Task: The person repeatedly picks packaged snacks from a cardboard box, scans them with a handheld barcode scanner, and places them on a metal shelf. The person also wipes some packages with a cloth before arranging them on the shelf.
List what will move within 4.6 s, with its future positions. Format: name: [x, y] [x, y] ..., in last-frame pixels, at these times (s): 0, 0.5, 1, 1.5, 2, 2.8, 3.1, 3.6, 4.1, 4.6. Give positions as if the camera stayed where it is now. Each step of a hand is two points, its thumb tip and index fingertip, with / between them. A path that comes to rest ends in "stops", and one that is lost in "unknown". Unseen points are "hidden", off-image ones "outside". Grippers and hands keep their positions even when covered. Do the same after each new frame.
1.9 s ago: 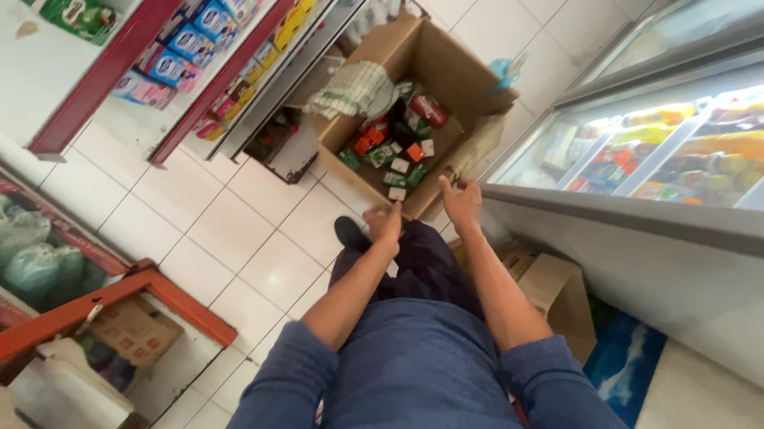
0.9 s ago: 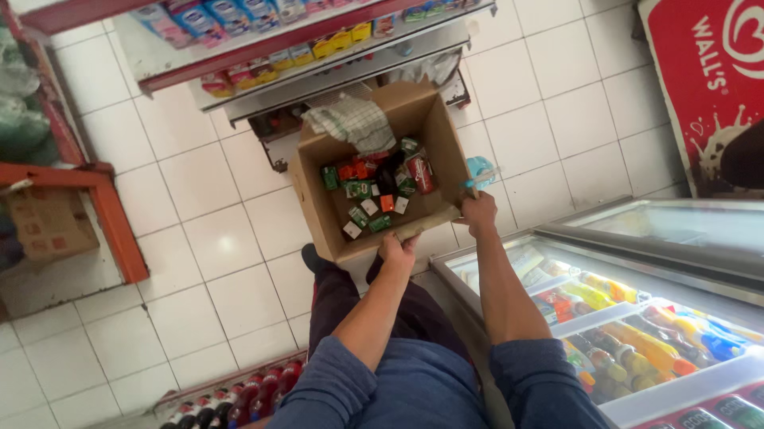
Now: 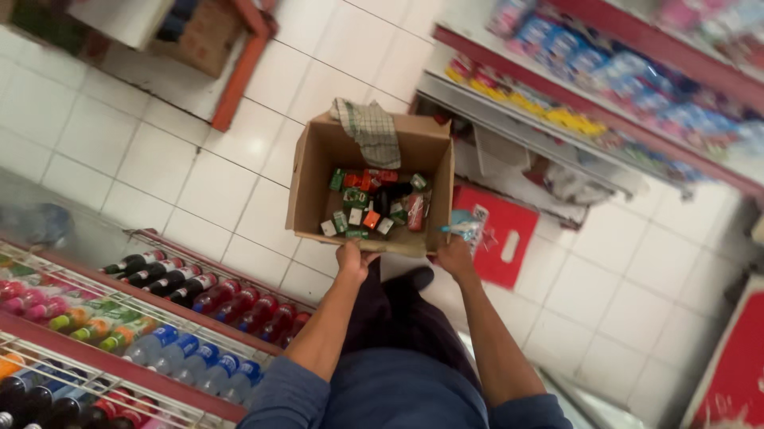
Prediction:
open cardboard box: [374, 185] [307, 158] [311, 146] [310, 140] [307, 146] [307, 146] [307, 146] [307, 146] [307, 146] [302, 156]
red Bintang crate: [492, 236] [492, 236] [492, 236] [492, 236] [492, 236] [437, 229] [405, 233] [362, 218] stops
left hand: [359, 235]/[364, 235] [294, 197]/[303, 196] [295, 176]/[299, 175] [295, 174]/[290, 179] [400, 202]/[395, 197] [417, 217]/[408, 208] [375, 218]/[366, 210] [338, 203]/[335, 198] [349, 205]/[341, 193] [355, 203]/[344, 193]
right hand: [441, 238]/[438, 244] [364, 202]/[364, 202] [350, 194]/[356, 194] [336, 188]/[346, 192] [445, 211]/[450, 211] [463, 246]/[479, 253] [419, 241]/[429, 247] [352, 199]/[357, 201] [361, 191]/[364, 185] [353, 180]/[352, 173]

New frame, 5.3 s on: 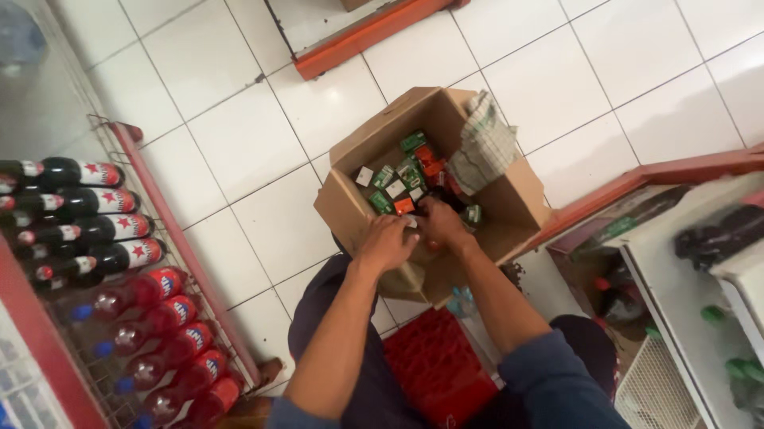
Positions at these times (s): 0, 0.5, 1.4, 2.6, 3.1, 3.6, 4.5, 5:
open cardboard box: [430, 197] [438, 180] [424, 195] stops
red-orange Tehbotol carton: [403, 206] [407, 207] [418, 202] [454, 281] [499, 330] [531, 369] outside outside
black handheld barcode scanner: [446, 198] [446, 198] [462, 202] [516, 317] [562, 397] outside outside outside
left hand: [414, 239]/[407, 222] [428, 226]/[415, 204] [424, 219]/[402, 207] [433, 261]/[469, 270] [501, 329]/[512, 297] [541, 350]/[549, 334] outside/[611, 407] outside
right hand: [418, 221]/[422, 204] [411, 214]/[408, 199] [433, 218]/[427, 192] [526, 323]/[529, 291] [548, 419]/[576, 372] outside outside outside

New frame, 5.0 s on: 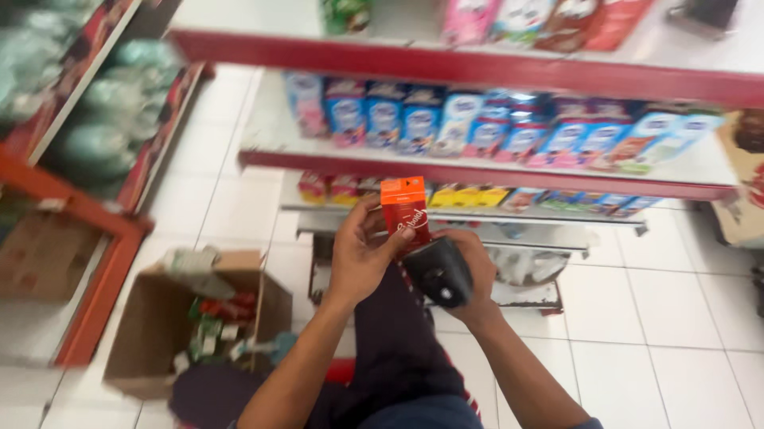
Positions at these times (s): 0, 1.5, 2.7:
red-orange Tehbotol carton: [406, 214] outside outside
black handheld barcode scanner: [438, 273] [742, 105] [721, 93]
left hand: [411, 232]/[397, 200] [710, 79]/[763, 30] [658, 134]/[661, 91]
right hand: [423, 266]/[441, 240] [694, 111]/[725, 84] [680, 124]/[737, 59]

